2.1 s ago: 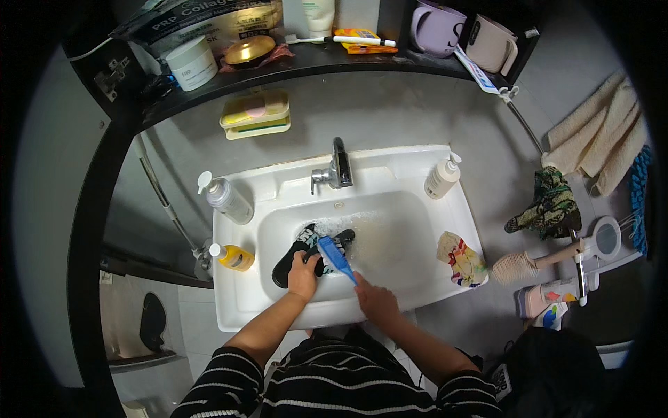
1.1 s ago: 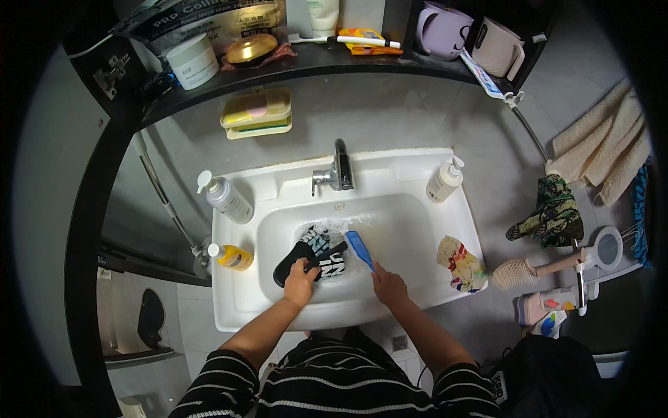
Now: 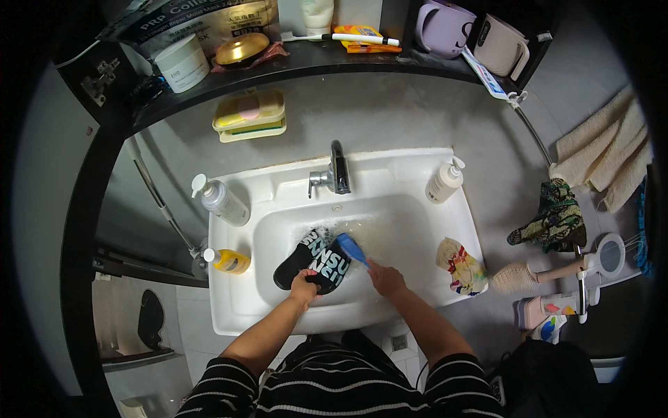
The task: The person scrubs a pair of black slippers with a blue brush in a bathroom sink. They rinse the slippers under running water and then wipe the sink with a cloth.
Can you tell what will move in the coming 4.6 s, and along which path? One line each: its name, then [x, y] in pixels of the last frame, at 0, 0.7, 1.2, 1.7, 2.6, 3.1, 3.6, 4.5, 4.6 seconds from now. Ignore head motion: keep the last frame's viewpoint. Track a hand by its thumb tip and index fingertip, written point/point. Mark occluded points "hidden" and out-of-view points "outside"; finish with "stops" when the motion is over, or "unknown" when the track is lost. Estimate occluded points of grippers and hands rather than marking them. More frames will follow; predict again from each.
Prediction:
blue scrub brush: [355, 252] [372, 258] [386, 236] [398, 251] [379, 254] [356, 258] [346, 262] [360, 248] [352, 264]
black slipper with lettered strap: [332, 264] [335, 271] [343, 252] [374, 235] [347, 262] [353, 253] stops
left hand: [319, 288]/[315, 275] [310, 288]/[311, 278] [327, 247]/[325, 239] [373, 247]/[373, 215] [338, 270]/[325, 265] [337, 279]/[334, 275] stops
right hand: [369, 271]/[368, 259] [382, 279]/[382, 269] [393, 258]/[396, 257] [399, 269]/[400, 274] [385, 279]/[391, 269] [354, 280]/[365, 268] [341, 284]/[347, 267] [341, 276]/[354, 262] [337, 280]/[349, 265]

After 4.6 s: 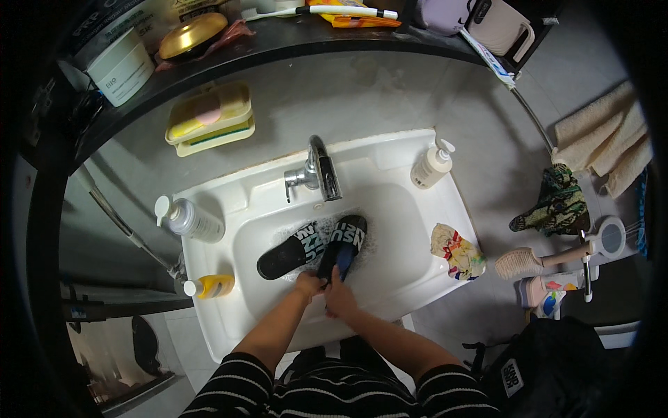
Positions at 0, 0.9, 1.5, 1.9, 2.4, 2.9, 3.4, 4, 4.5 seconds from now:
blue scrub brush: [342, 263] [334, 267] [356, 277] [369, 274] [386, 259] [387, 258] [383, 255] [374, 245] [374, 243]
black slipper with lettered strap: [342, 249] [345, 250] [359, 241] [362, 244] [346, 245] [345, 254] [329, 257] [334, 258] [327, 262]
left hand: [324, 281]/[321, 276] [314, 267]/[310, 264] [344, 275]/[331, 254] [350, 279]/[337, 251] [340, 276]/[313, 260] [337, 270]/[328, 273] [314, 265]/[304, 267] [316, 271]/[319, 279] [309, 279]/[316, 281]
right hand: [329, 283]/[339, 265] [356, 299]/[348, 275] [381, 291]/[379, 273] [385, 298]/[384, 280] [392, 284]/[398, 269] [392, 282]/[398, 267] [390, 281]/[396, 265] [380, 273]/[381, 260] [383, 268]/[384, 258]

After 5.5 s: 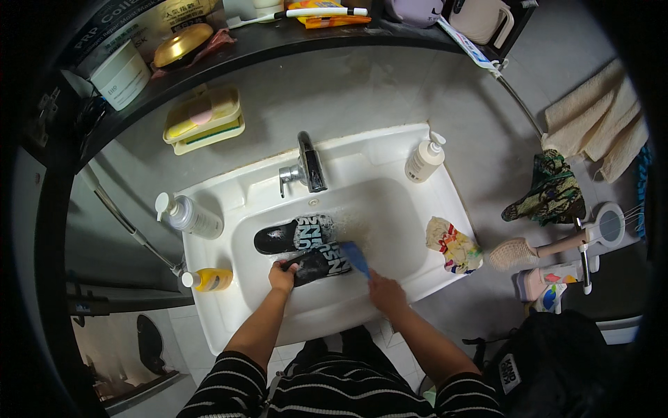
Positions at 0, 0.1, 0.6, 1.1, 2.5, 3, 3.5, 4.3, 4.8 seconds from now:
blue scrub brush: [358, 261] [362, 260] [337, 281] [351, 248] [372, 251] [368, 253] [353, 252] [336, 243] [317, 262]
black slipper with lettered strap: [319, 263] [323, 263] [335, 262] [340, 258] [334, 256] [347, 254] stops
black slipper with lettered strap: [292, 235] [292, 235] [292, 235] [292, 235] [292, 235] [292, 235] [319, 228] [305, 259] [300, 264]
left hand: [296, 265]/[285, 263] [297, 266]/[286, 264] [315, 277]/[313, 271] [336, 283]/[326, 267] [310, 261]/[297, 258] [316, 261]/[303, 258] [314, 267]/[301, 236] [301, 274]/[302, 271] [302, 277]/[302, 273]
right hand: [368, 283]/[371, 272] [370, 283]/[372, 272] [358, 300]/[359, 286] [349, 265]/[353, 257] [376, 283]/[381, 269] [372, 282]/[379, 266] [364, 280]/[369, 264] [343, 272]/[343, 257] [340, 285]/[339, 269]

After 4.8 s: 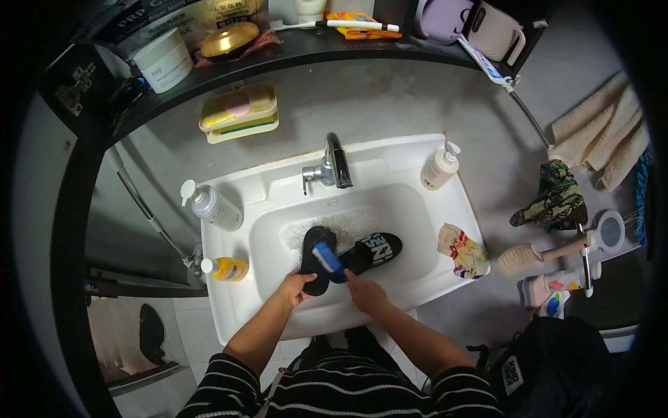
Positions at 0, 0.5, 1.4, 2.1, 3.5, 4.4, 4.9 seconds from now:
blue scrub brush: [331, 261] [384, 241] [339, 242] [339, 239] [351, 249] [379, 247] [373, 236]
black slipper with lettered strap: [367, 255] [367, 255] [339, 247] [332, 255] [337, 250] [341, 253] [348, 253]
black slipper with lettered strap: [316, 260] [308, 248] [308, 248] [308, 248] [308, 248] [308, 248] [325, 239]
left hand: [315, 275]/[315, 271] [351, 283]/[348, 255] [318, 249]/[342, 259] [314, 256]/[338, 267] [320, 250]/[337, 253] [336, 280]/[331, 263] [336, 261]/[324, 242]
right hand: [352, 284]/[351, 269] [391, 269]/[395, 256] [359, 266]/[359, 254] [358, 261]/[359, 250] [358, 280]/[359, 266] [381, 265]/[386, 259] [373, 260]/[379, 262]

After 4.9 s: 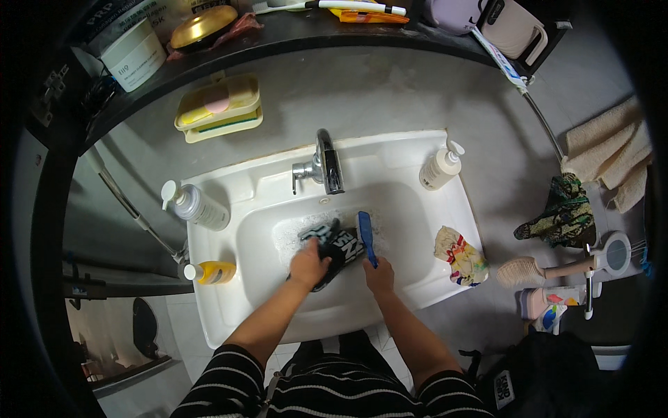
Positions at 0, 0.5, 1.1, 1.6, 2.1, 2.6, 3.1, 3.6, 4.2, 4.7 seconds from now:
blue scrub brush: [367, 238] [389, 239] [375, 220] [364, 221] [345, 241] [441, 230] [437, 238] stops
black slipper with lettered strap: [341, 254] [341, 254] [365, 246] [369, 256] [345, 245] [325, 273] [314, 290] [339, 271] [365, 247] [352, 248]
black slipper with lettered strap: [317, 240] [336, 242] [332, 236] [322, 241] [303, 225] [300, 236] [282, 251] [308, 231] [324, 224] [309, 217]
left hand: [328, 262]/[316, 242] [353, 257]/[353, 247] [334, 234]/[335, 243] [334, 245]/[335, 249] [299, 222]/[320, 225] [277, 243]/[316, 243] [262, 254]/[305, 250] [295, 241]/[317, 243] [315, 230]/[335, 234] [324, 208]/[342, 205]
right hand: [367, 261]/[374, 263] [396, 262]/[398, 263] [382, 246]/[380, 249] [375, 258]/[376, 257] [371, 268]/[375, 262] [440, 245]/[445, 242] [319, 216]/[322, 200] [343, 189]/[334, 192] [283, 188]/[291, 187] [315, 193]/[310, 209]

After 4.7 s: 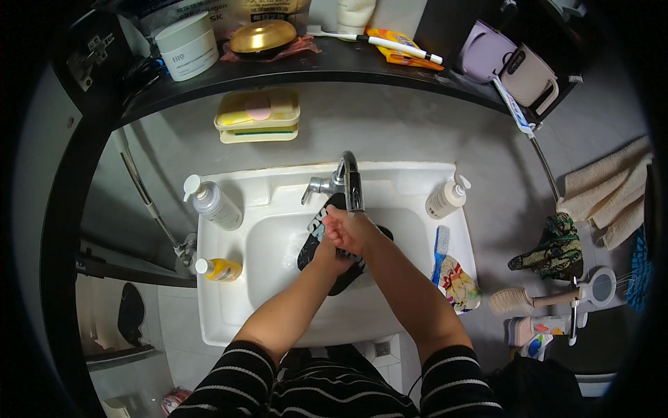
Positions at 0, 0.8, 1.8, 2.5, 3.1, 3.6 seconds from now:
black slipper with lettered strap: [357, 264] [362, 254] [336, 281] [350, 260] [338, 270] [333, 267]
black slipper with lettered strap: [320, 230] [326, 228] [321, 238] [333, 235] [332, 246] [342, 249]
left hand: [336, 224]/[352, 223] [328, 223]/[345, 233] [311, 232]/[334, 248] [332, 244]/[343, 248] [324, 233]/[331, 240] [362, 280]/[351, 279]
right hand: [330, 209]/[324, 222] [328, 270]/[328, 251] [329, 244]/[326, 205] [363, 231]/[363, 217] [352, 254]/[349, 238] [340, 241]/[334, 250]

